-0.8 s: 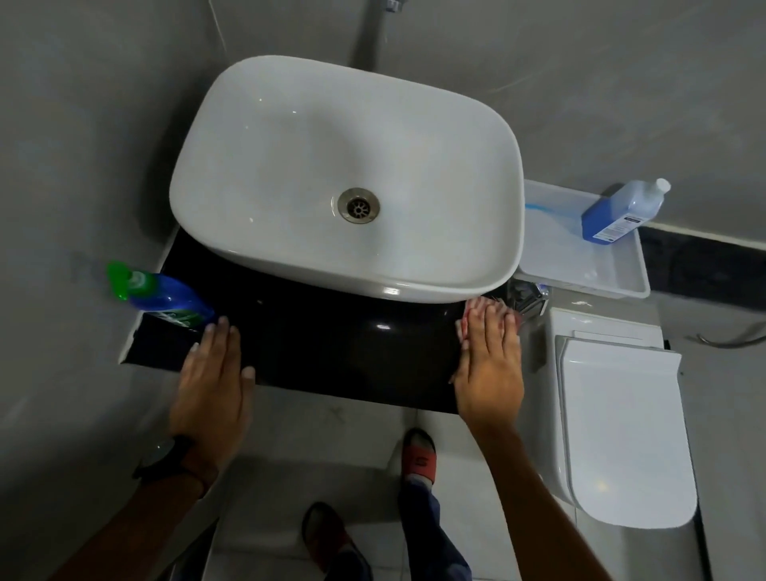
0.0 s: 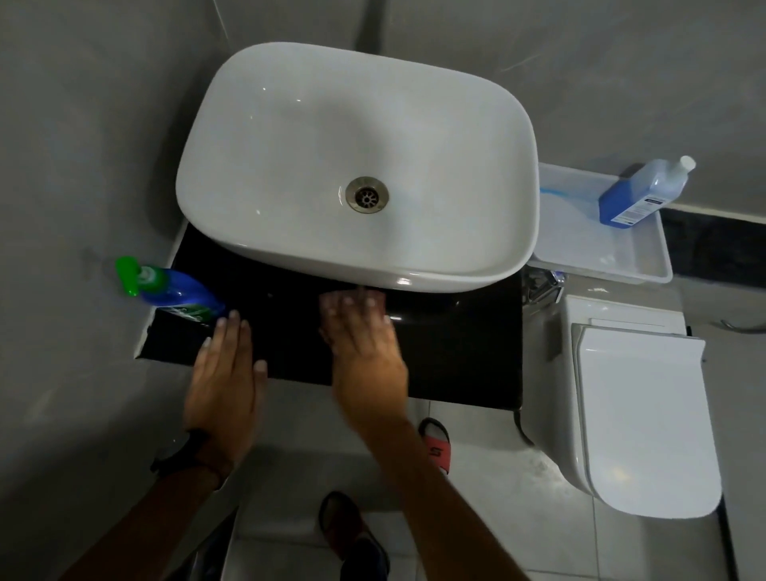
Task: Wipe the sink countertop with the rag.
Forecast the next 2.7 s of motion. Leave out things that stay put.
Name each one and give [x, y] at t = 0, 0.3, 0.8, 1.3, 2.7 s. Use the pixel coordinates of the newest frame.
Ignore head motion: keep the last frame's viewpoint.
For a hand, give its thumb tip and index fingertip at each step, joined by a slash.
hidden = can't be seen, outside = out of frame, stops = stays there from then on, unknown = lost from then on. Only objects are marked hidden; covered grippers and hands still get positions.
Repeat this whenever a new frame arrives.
pink rag: [353, 308] [504, 300] [342, 315] [307, 307] [579, 212]
left hand: [257, 363]/[239, 327] [257, 361]/[239, 326] [257, 362]/[239, 326] [256, 363]/[240, 324] [548, 221]/[528, 199]
right hand: [344, 350]/[337, 303] [489, 325]/[499, 287] [328, 354]/[328, 309] [298, 354]/[293, 307] [559, 244]/[578, 197]

